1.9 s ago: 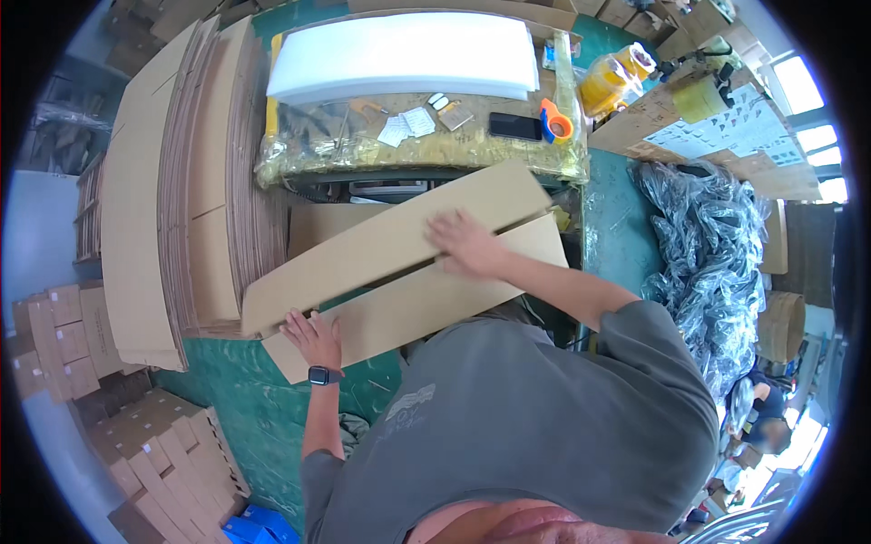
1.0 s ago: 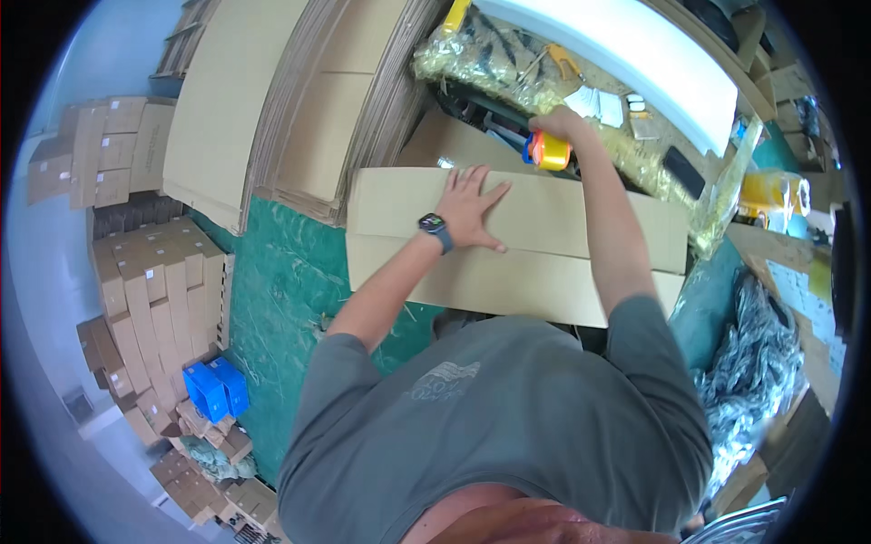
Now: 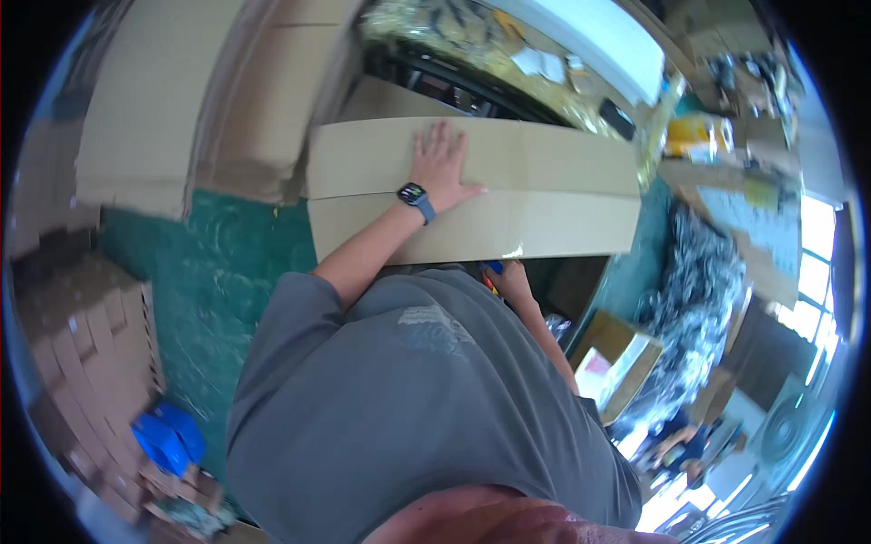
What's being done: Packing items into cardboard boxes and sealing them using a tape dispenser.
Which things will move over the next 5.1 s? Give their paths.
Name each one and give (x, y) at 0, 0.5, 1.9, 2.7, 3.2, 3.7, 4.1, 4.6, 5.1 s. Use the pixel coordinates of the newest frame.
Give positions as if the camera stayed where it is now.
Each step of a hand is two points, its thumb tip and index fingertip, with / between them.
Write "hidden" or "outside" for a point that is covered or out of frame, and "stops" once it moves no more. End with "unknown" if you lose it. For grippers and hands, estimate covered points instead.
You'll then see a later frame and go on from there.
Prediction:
long cardboard box: (474, 190) (378, 206) (505, 204) (452, 192) (519, 155) (524, 170) (520, 160) (535, 183) (535, 183)
orange and blue tape dispenser: (491, 275) (338, 252) (653, 199) (650, 129) stops
bagged black bicycle saddle: hidden hidden hidden hidden hidden hidden hidden (617, 244) (620, 289)
left hand: (482, 189)/(469, 135) (325, 259)/(344, 223) (535, 159)/(501, 141) (323, 182)/(290, 205) (234, 178)/(264, 150) (388, 146)/(385, 151) (529, 149)/(506, 126) (622, 281)/(629, 253) (626, 291)/(604, 259)
right hand: (492, 274)/(501, 261) (406, 276)/(364, 243) (654, 214)/(646, 198) (629, 158)/(631, 157) (679, 289)/(670, 272) (646, 283)/(624, 267) (663, 257)/(650, 256) (671, 259)/(676, 256) (674, 238)/(668, 240)

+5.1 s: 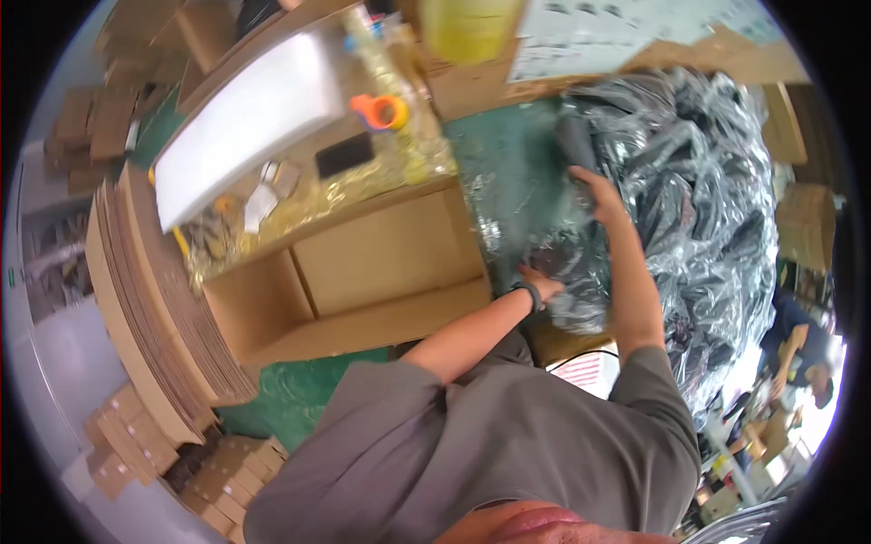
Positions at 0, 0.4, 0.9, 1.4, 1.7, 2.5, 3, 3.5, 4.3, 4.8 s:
bagged black bicycle saddle: (561, 265) (582, 263) (576, 208) (351, 275) (286, 275) (278, 293) stops
bagged black bicycle saddle: (582, 156) (729, 317) (686, 317) (440, 284) (319, 287) (303, 285) stops
bagged black bicycle saddle: hidden hidden hidden hidden hidden (591, 213) (517, 215) (365, 285) (329, 270) (328, 275)
bagged black bicycle saddle: hidden hidden hidden hidden hidden hidden (558, 146) (555, 217) (353, 274) (352, 270)
left hand: (556, 273)/(506, 255) (615, 280)/(606, 290) (569, 236)/(538, 214) (356, 316)/(352, 296) (300, 289)/(284, 285) (542, 219)/(536, 199) (533, 249)/(499, 232) (357, 310)/(358, 307) (341, 279)/(317, 274) (428, 252)/(429, 231)
right hand: (558, 160)/(559, 166) (668, 385)/(679, 344) (670, 341)/(659, 325) (462, 338)/(457, 286) (309, 279)/(310, 278) (575, 209)/(605, 219) (545, 175)/(580, 176) (560, 251)/(554, 246) (344, 264)/(341, 257) (509, 130)/(526, 143)

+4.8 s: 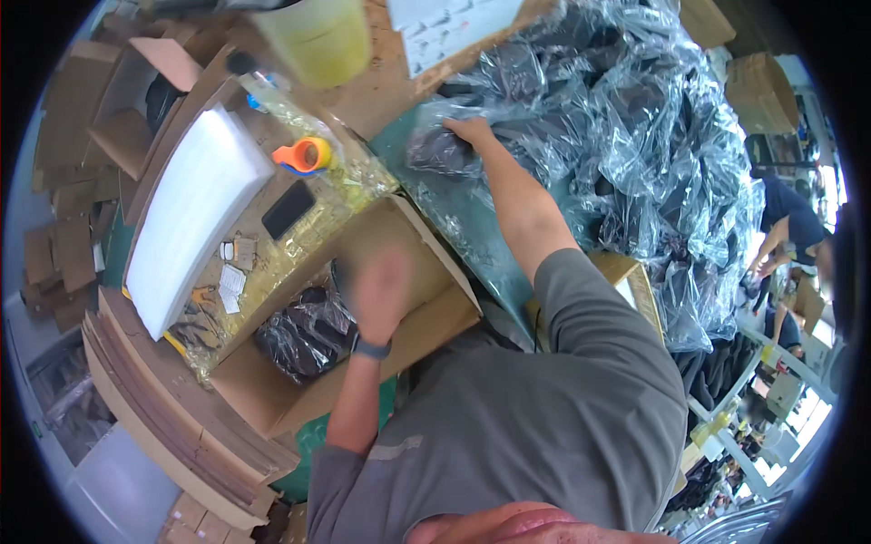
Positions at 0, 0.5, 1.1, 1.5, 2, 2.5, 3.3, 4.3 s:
bagged black bicycle saddle: (442, 143) (461, 289) (401, 287) (384, 273) (361, 290) stops
bagged black bicycle saddle: hidden (525, 177) (515, 164) (399, 267) (379, 275) stops
bagged black bicycle saddle: hidden hidden hidden hidden (555, 126) (483, 168) (417, 254) (414, 247)
bagged black bicycle saddle: hidden hidden hidden hidden hidden (655, 121) (469, 209) (509, 223)
left hand: (399, 269)/(394, 248) (445, 333)/(437, 300) (401, 319)/(400, 308) (402, 282)/(384, 276) (374, 285)/(356, 265) (502, 196)/(457, 166) (417, 279)/(404, 269) (228, 206)/(223, 193)
right hand: (442, 124)/(465, 130) (502, 305)/(488, 293) (520, 226)/(548, 190) (417, 267)/(416, 259) (526, 123)/(527, 115) (637, 156)/(657, 151) (490, 244)/(500, 199) (503, 255)/(532, 231)

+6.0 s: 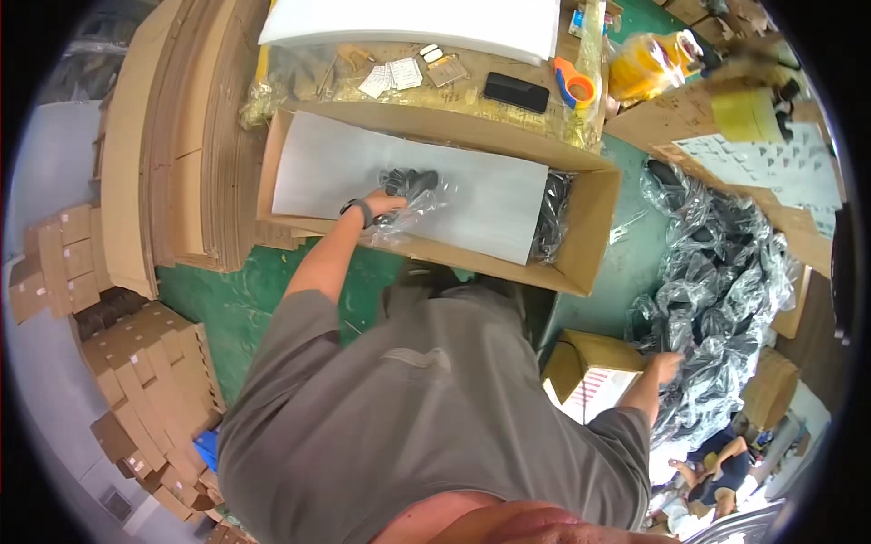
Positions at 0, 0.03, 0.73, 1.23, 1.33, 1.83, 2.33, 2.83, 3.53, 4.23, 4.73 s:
bagged black bicycle saddle: (410, 190) (417, 188) (452, 197) (322, 188) (333, 174) (336, 167) (336, 167) (336, 167) (336, 167) (336, 167) hidden
bagged black bicycle saddle: (670, 326) (668, 334) (681, 325) (389, 187) (375, 176) (368, 169) (368, 169) (368, 169) (368, 169) (368, 169) hidden
bagged black bicycle saddle: (666, 181) (666, 181) (666, 181) (666, 181) (666, 181) (666, 181) (663, 175) (576, 157) (398, 195) (558, 193) hidden
bagged black bicycle saddle: hidden hidden hidden hidden hidden hidden hidden (709, 214) (483, 179) (571, 196) hidden
bagged black bicycle saddle: hidden hidden hidden hidden hidden hidden hidden hidden hidden (642, 228) (546, 218)
bagged black bicycle saddle: hidden hidden hidden hidden hidden hidden hidden hidden hidden (679, 196) (669, 214)
left hand: (404, 211)/(393, 212) (405, 209)/(400, 211) (441, 207)/(445, 217) (331, 181)/(331, 181) (339, 160)/(344, 153) (392, 179)/(378, 141) (627, 172)/(620, 143) (538, 228)/(535, 207) (408, 168)/(418, 160) (619, 256)/(615, 260) (553, 295)/(547, 281)
right hand: (668, 349)/(690, 348) (662, 354)/(681, 356) (685, 346)/(704, 337) (415, 224)/(417, 199) (395, 208)/(406, 184) (656, 198)/(651, 199) (652, 174)/(646, 177) (680, 209)/(689, 223) (482, 220)/(484, 212) (643, 227)/(657, 231) (644, 186)/(654, 174)

